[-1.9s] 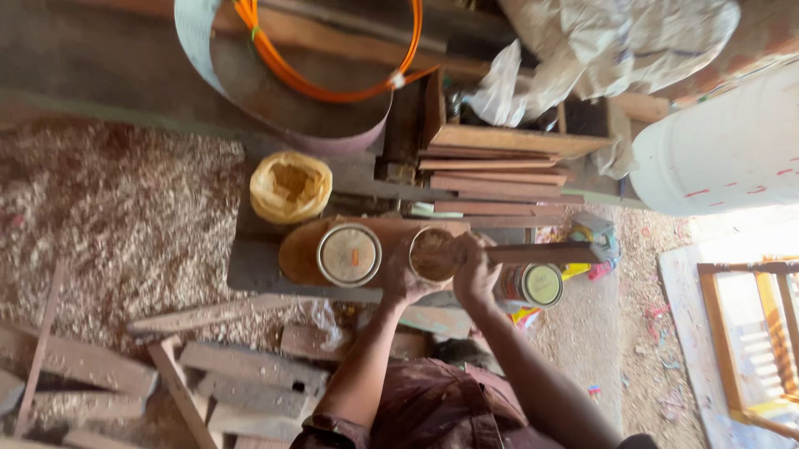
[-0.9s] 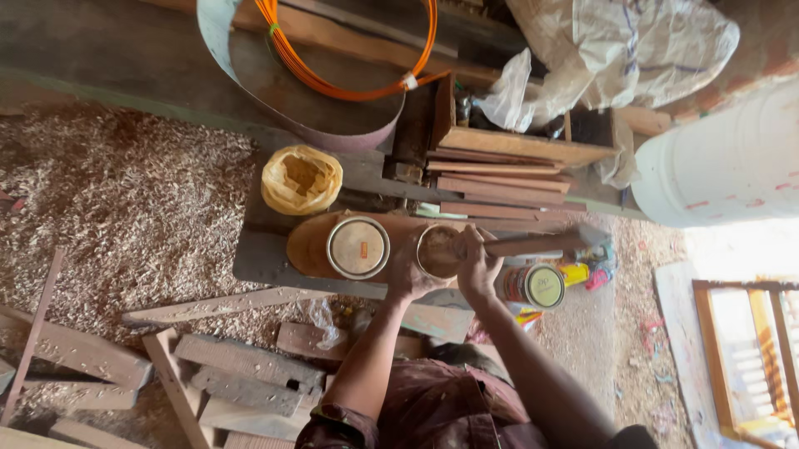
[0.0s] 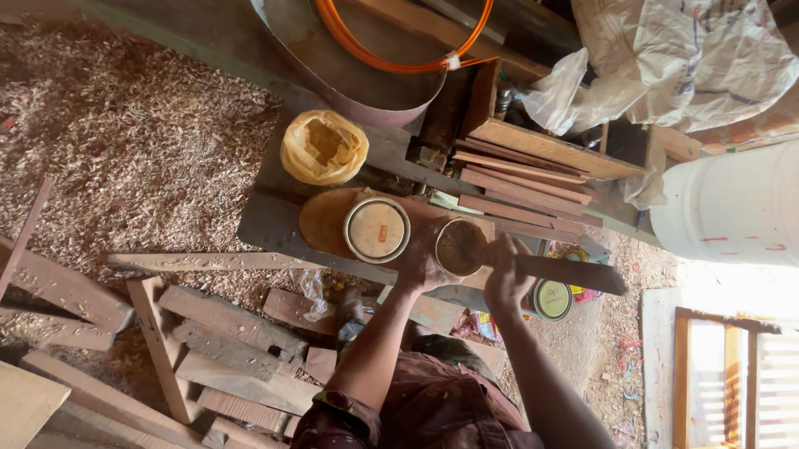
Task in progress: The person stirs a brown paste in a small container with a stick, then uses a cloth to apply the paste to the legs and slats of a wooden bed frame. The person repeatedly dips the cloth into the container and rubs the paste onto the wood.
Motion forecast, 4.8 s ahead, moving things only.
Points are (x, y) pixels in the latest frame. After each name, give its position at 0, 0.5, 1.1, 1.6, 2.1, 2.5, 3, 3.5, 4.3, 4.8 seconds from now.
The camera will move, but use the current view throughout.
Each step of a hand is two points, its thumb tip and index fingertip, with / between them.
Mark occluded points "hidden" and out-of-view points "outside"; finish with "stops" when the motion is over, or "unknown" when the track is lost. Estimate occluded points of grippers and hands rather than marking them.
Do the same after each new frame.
long dark wooden stirring stick: (549, 268) (557, 260) (558, 278) (558, 279) (554, 284) (545, 288) (555, 275) (539, 242) (531, 304) (522, 270)
right hand: (507, 239)/(492, 251) (526, 221)/(516, 244) (512, 237)/(500, 262) (508, 245)/(498, 271) (511, 252)/(486, 266) (486, 246)/(479, 269) (500, 245)/(484, 260) (491, 220)/(483, 237) (479, 252)/(466, 258) (479, 233)/(482, 233)

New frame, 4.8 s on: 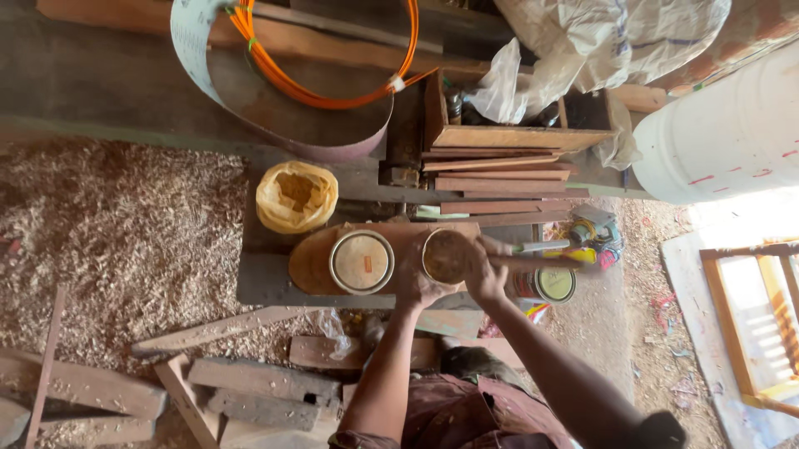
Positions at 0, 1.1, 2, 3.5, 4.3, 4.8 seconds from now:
long dark wooden stirring stick: (518, 262) (518, 237) (531, 220) (522, 252) (507, 261) (514, 266)
right hand: (466, 238)/(470, 236) (475, 215)/(473, 234) (484, 208)/(486, 227) (476, 236)/(463, 248) (462, 237)/(455, 242) (466, 238)/(458, 255)

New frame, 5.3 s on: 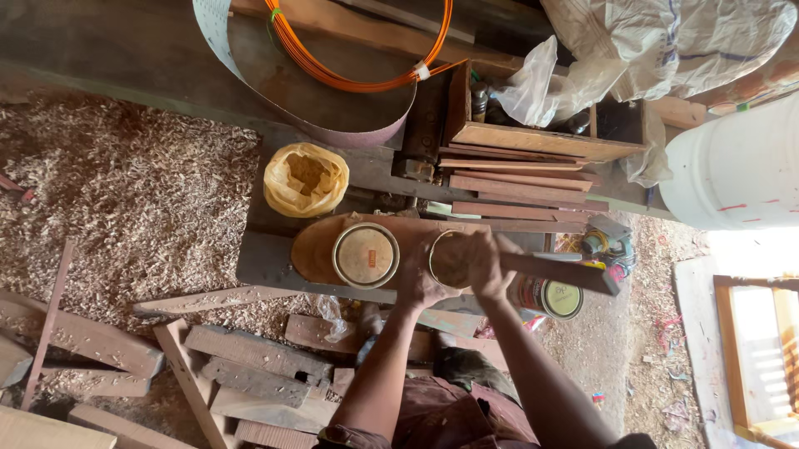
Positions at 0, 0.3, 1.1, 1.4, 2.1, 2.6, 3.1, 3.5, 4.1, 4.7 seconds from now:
long dark wooden stirring stick: (537, 266) (554, 271) (536, 316) (540, 253) (552, 282) (546, 266) (544, 270) (558, 256) (541, 255) (540, 290)
right hand: (485, 233)/(473, 252) (499, 246)/(488, 262) (482, 266)/(473, 276) (504, 227)/(492, 244) (495, 245)/(492, 269) (504, 237)/(502, 238) (487, 244)/(481, 256) (521, 218)/(510, 247) (503, 225)/(492, 252) (502, 243)/(491, 264)

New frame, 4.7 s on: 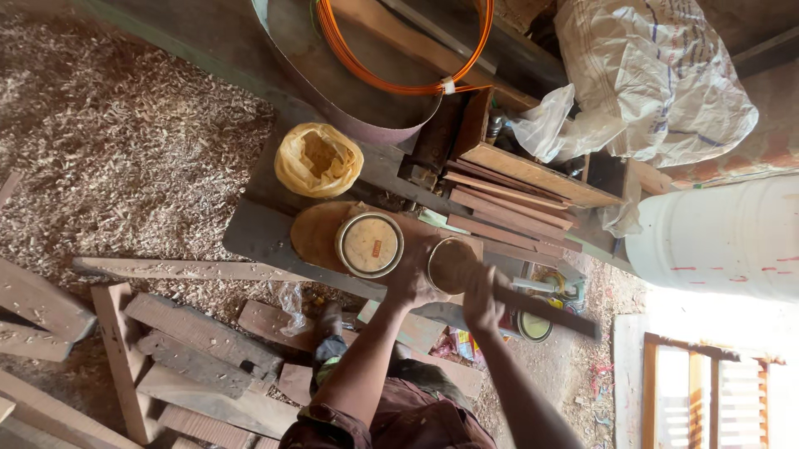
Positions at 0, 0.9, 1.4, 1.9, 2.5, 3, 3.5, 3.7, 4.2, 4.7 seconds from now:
long dark wooden stirring stick: (527, 304) (546, 276) (524, 274) (522, 297) (555, 281) (538, 273) (524, 267) stops
left hand: (461, 290)/(443, 226) (458, 285)/(443, 229) (461, 288)/(443, 231) (457, 290)/(439, 233) (462, 289)/(446, 234) (422, 238)/(445, 240) (385, 238)/(405, 240) (359, 241)/(370, 243) (370, 233)/(355, 228) (386, 303)/(346, 249)
right hand: (492, 257)/(478, 276) (512, 245)/(495, 273) (474, 252)/(468, 266) (482, 259)/(462, 261) (513, 257)/(500, 283) (511, 246)/(489, 252) (598, 232)/(591, 233) (611, 202)/(614, 207) (619, 217)/(614, 220) (581, 246)/(577, 260)

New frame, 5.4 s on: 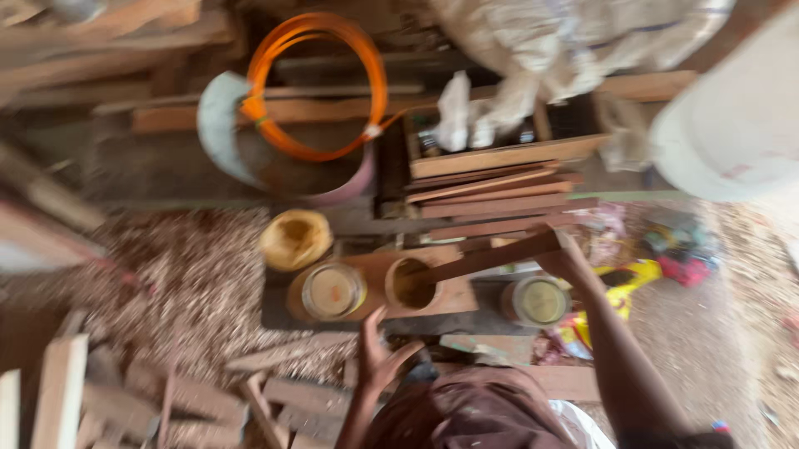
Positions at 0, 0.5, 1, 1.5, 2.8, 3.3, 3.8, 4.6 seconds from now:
long dark wooden stirring stick: (484, 259) (461, 274) (431, 294) (427, 274) (427, 287) (427, 286) (451, 257) (440, 274)
small flat metal scraper: (534, 225) (500, 250) (500, 250) (500, 250) hidden hidden hidden hidden
left hand: (419, 341)/(380, 303) (457, 295)/(405, 250) (460, 299)/(404, 248) (462, 298)/(404, 248) (460, 296)/(403, 249) (466, 297)/(411, 249) stops
right hand: (520, 249)/(522, 222) (468, 248)/(466, 274) (433, 269)/(442, 275) (456, 245)/(454, 273) (448, 251)/(448, 273) (460, 252)/(459, 276) (453, 258)/(454, 261) (462, 253)/(467, 278)

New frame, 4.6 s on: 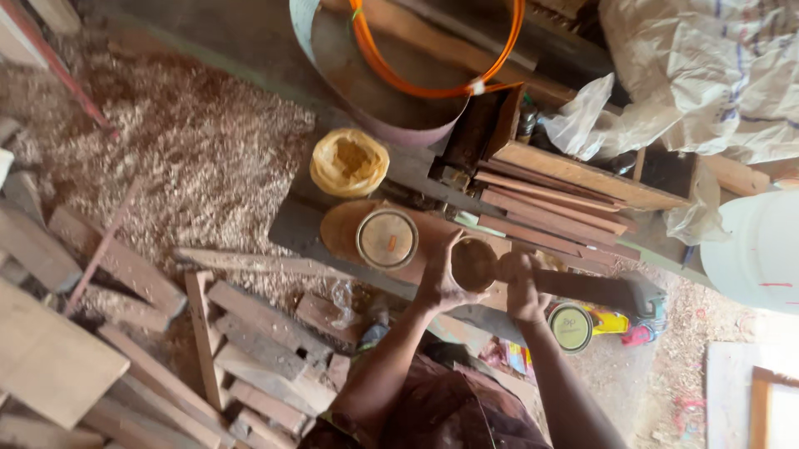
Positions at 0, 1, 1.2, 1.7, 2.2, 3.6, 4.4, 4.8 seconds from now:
long dark wooden stirring stick: (568, 286) (547, 284) (568, 276) (559, 283) (556, 292) (567, 247) (579, 278) (569, 281)
right hand: (521, 255)/(512, 278) (492, 251)/(497, 245) (518, 259)/(516, 277) (506, 260)/(501, 277) (508, 257)/(502, 280) (539, 227)/(522, 250) (529, 246)/(518, 265) (518, 250)/(512, 266)

